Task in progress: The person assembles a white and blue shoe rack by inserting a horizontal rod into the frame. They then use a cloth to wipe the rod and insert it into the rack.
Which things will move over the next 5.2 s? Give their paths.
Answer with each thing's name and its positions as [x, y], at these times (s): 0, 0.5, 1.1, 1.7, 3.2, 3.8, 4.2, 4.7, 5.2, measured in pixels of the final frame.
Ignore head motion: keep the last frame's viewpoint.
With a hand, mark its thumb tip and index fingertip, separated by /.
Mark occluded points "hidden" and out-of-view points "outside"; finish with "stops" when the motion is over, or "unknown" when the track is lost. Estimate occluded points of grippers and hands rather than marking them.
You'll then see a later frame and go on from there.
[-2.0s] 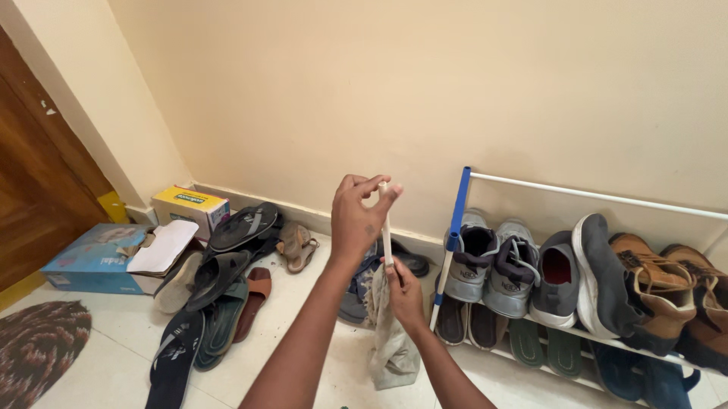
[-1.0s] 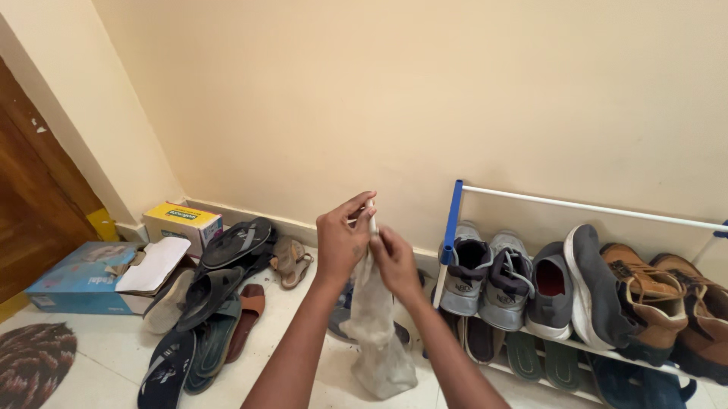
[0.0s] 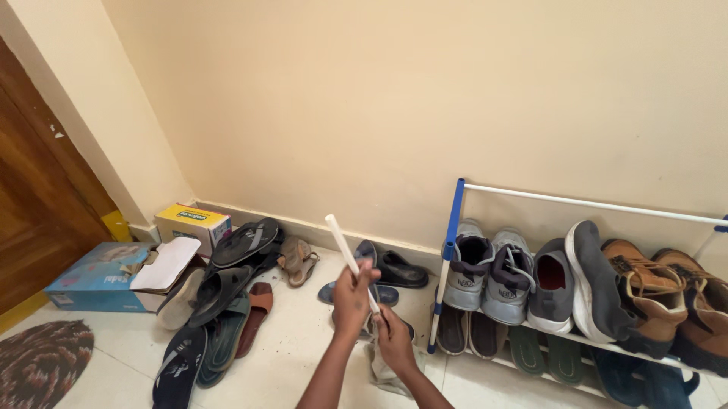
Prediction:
white plastic rod: [355, 269] [311, 217] [271, 214] [261, 179] [257, 190] [262, 180] [273, 167] [298, 160] [251, 171]
beige cloth: [389, 364] [416, 369] [419, 377] [415, 373] [429, 381] [428, 355] [426, 356] [419, 355] [425, 366]
left hand: [368, 266]/[370, 268] [329, 223]/[343, 236] [270, 215]/[299, 217] [295, 223]/[337, 255] [263, 214]/[306, 228] [287, 214]/[308, 210] [300, 207]/[320, 205] [328, 216]/[352, 222] [268, 197]/[293, 200]
right hand: [378, 315]/[375, 305] [384, 282]/[381, 278] [416, 296]/[413, 289] [384, 275]/[381, 279] [424, 306]/[416, 295] [432, 311]/[428, 289] [418, 305]/[407, 302] [395, 280]/[378, 276] [413, 305]/[399, 303]

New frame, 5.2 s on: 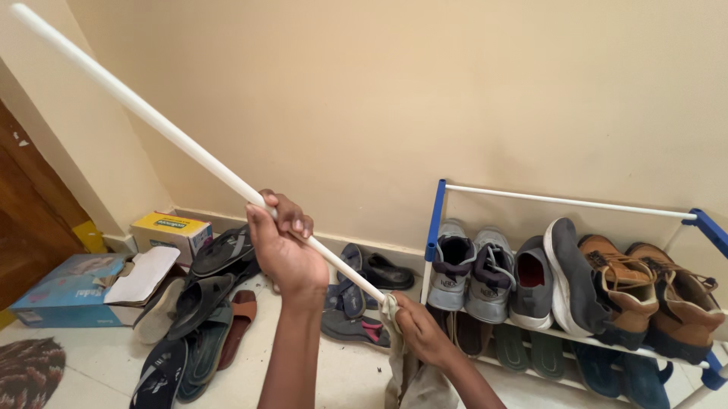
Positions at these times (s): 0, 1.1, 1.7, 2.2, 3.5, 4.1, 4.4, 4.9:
white plastic rod: [227, 178] [240, 166] [262, 179] [294, 213] [411, 234] [429, 259] [431, 266] [414, 278]
beige cloth: [412, 369] [409, 368] [417, 355] [420, 330] [369, 310] [335, 321] [330, 328] [380, 295]
left hand: [246, 205]/[272, 207] [226, 179]/[259, 172] [326, 217]/[334, 215] [314, 216]/[320, 218] [339, 248]/[347, 254] [315, 250]/[304, 246] [327, 247]/[311, 252] [364, 219]/[374, 221]
right hand: [398, 309]/[384, 307] [404, 307]/[390, 308] [435, 291]/[422, 283] [433, 262]/[434, 249] [414, 230]/[411, 227] [429, 225]/[433, 224] [425, 229]/[427, 222] [405, 246]/[407, 223]

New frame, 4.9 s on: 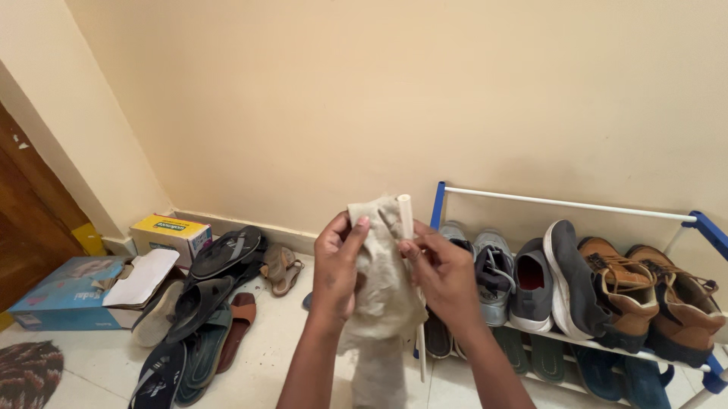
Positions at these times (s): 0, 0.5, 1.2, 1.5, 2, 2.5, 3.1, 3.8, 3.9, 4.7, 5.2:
white plastic rod: [414, 278] [397, 273] [394, 283] [399, 265] [410, 278] [391, 247] [322, 232] [312, 255] [339, 260] [406, 295] [370, 287]
beige cloth: [380, 295] [384, 313] [378, 306] [379, 311] [380, 342] [386, 355] [394, 321] [438, 304] [433, 305] [411, 324] [423, 325]
left hand: [363, 220]/[374, 221] [375, 223]/[386, 213] [366, 229]/[382, 230] [349, 231]/[361, 224] [398, 293]/[394, 259] [403, 282]/[405, 287] [324, 233]/[345, 248] [263, 244]/[288, 248] [288, 254]/[308, 259] [395, 334]/[394, 327] [372, 299]/[374, 295]
right hand: [405, 247]/[407, 223] [405, 268]/[394, 233] [399, 271]/[391, 243] [403, 260]/[399, 238] [413, 248]/[413, 224] [423, 219]/[421, 190] [412, 268]/[408, 272] [492, 250]/[472, 251] [493, 250]/[471, 245] [415, 255]/[423, 257] [451, 252]/[442, 224]

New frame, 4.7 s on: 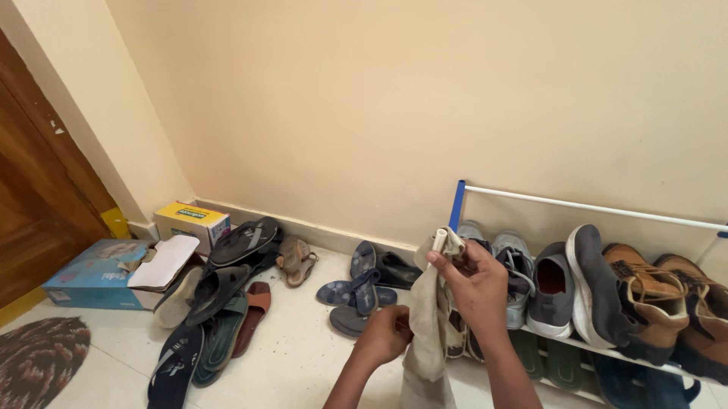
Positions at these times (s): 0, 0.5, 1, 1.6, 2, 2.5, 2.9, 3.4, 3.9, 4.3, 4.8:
white plastic rod: [423, 295] [386, 285] [391, 283] [408, 280] [411, 286] [407, 287] [408, 289] [405, 288] [393, 272] [392, 269] [400, 285]
beige cloth: [429, 324] [441, 326] [445, 332] [422, 304] [420, 309] [417, 316] [413, 314] [406, 328] [391, 366] [397, 348] [399, 319]
left hand: [410, 333]/[410, 327] [388, 298]/[390, 293] [397, 298]/[392, 290] [405, 303]/[405, 289] [407, 306]/[406, 296] [422, 201]/[427, 204] [422, 206]/[430, 202] [413, 206]/[424, 202] [393, 199]/[406, 191] [392, 192]/[402, 180] [403, 200]/[412, 196]
right hand: [435, 255]/[443, 258] [472, 254]/[464, 225] [459, 261]/[463, 256] [444, 208]/[440, 205] [421, 218]/[426, 221] [421, 223]/[429, 219] [419, 226]/[426, 219] [411, 248]/[417, 239] [394, 343]/[394, 330] [393, 299]/[390, 288] [407, 210]/[399, 203]

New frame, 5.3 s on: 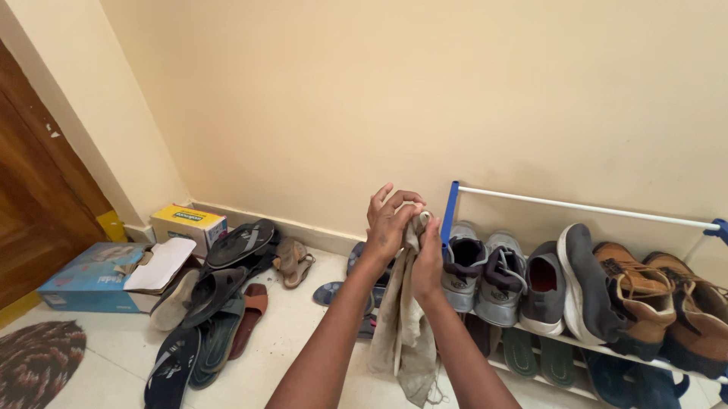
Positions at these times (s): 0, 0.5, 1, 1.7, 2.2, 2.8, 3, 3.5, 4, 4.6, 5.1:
white plastic rod: [405, 290] [400, 264] [398, 269] [399, 288] [407, 271] [407, 269] [406, 269] [404, 270] [399, 277] [395, 278] [397, 285]
beige cloth: [404, 318] [393, 343] [390, 361] [400, 316] [398, 310] [399, 331] [397, 336] [395, 348] [384, 365] [383, 366] [397, 318]
left hand: [415, 208]/[420, 205] [405, 201]/[414, 211] [401, 197]/[410, 212] [405, 198]/[417, 205] [414, 200]/[424, 207] [414, 203]/[422, 209] [415, 204]/[422, 210] [412, 203]/[421, 211] [406, 202]/[416, 212] [398, 199]/[407, 213] [404, 199]/[420, 207]
right hand: [438, 223]/[411, 213] [403, 282]/[391, 282] [395, 309]/[390, 310] [408, 209]/[399, 194] [416, 214]/[406, 199] [409, 245]/[400, 247] [407, 258]/[399, 257] [403, 280]/[395, 282] [396, 327]/[393, 324] [393, 335]/[391, 325] [407, 214]/[394, 206]

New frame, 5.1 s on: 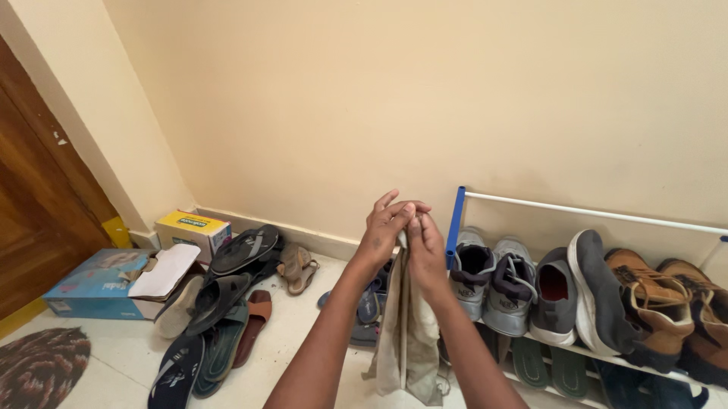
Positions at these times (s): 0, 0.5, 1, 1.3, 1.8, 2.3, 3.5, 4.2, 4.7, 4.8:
white plastic rod: [405, 290] [400, 280] [396, 285] [392, 283] [393, 294] [385, 277] [355, 287] [380, 288] [388, 280] [389, 284]
beige cloth: [405, 324] [394, 360] [386, 371] [392, 356] [393, 359] [398, 363] [444, 268] [397, 310] [397, 318] [396, 320]
left hand: [411, 203]/[426, 210] [401, 205]/[408, 208] [397, 201]/[401, 194] [391, 203]/[396, 202] [406, 221]/[401, 211] [381, 197]/[376, 180] [353, 217]/[358, 199] [374, 214]/[377, 204] [395, 206]/[401, 194] [400, 208]/[408, 204]
right hand: [414, 218]/[401, 210] [401, 299]/[394, 295] [398, 357]/[397, 349] [392, 299]/[393, 287] [408, 324]/[402, 304] [415, 381]/[422, 377] [483, 146]/[470, 161] [388, 230]/[379, 228] [402, 216]/[383, 222] [406, 220]/[386, 226]

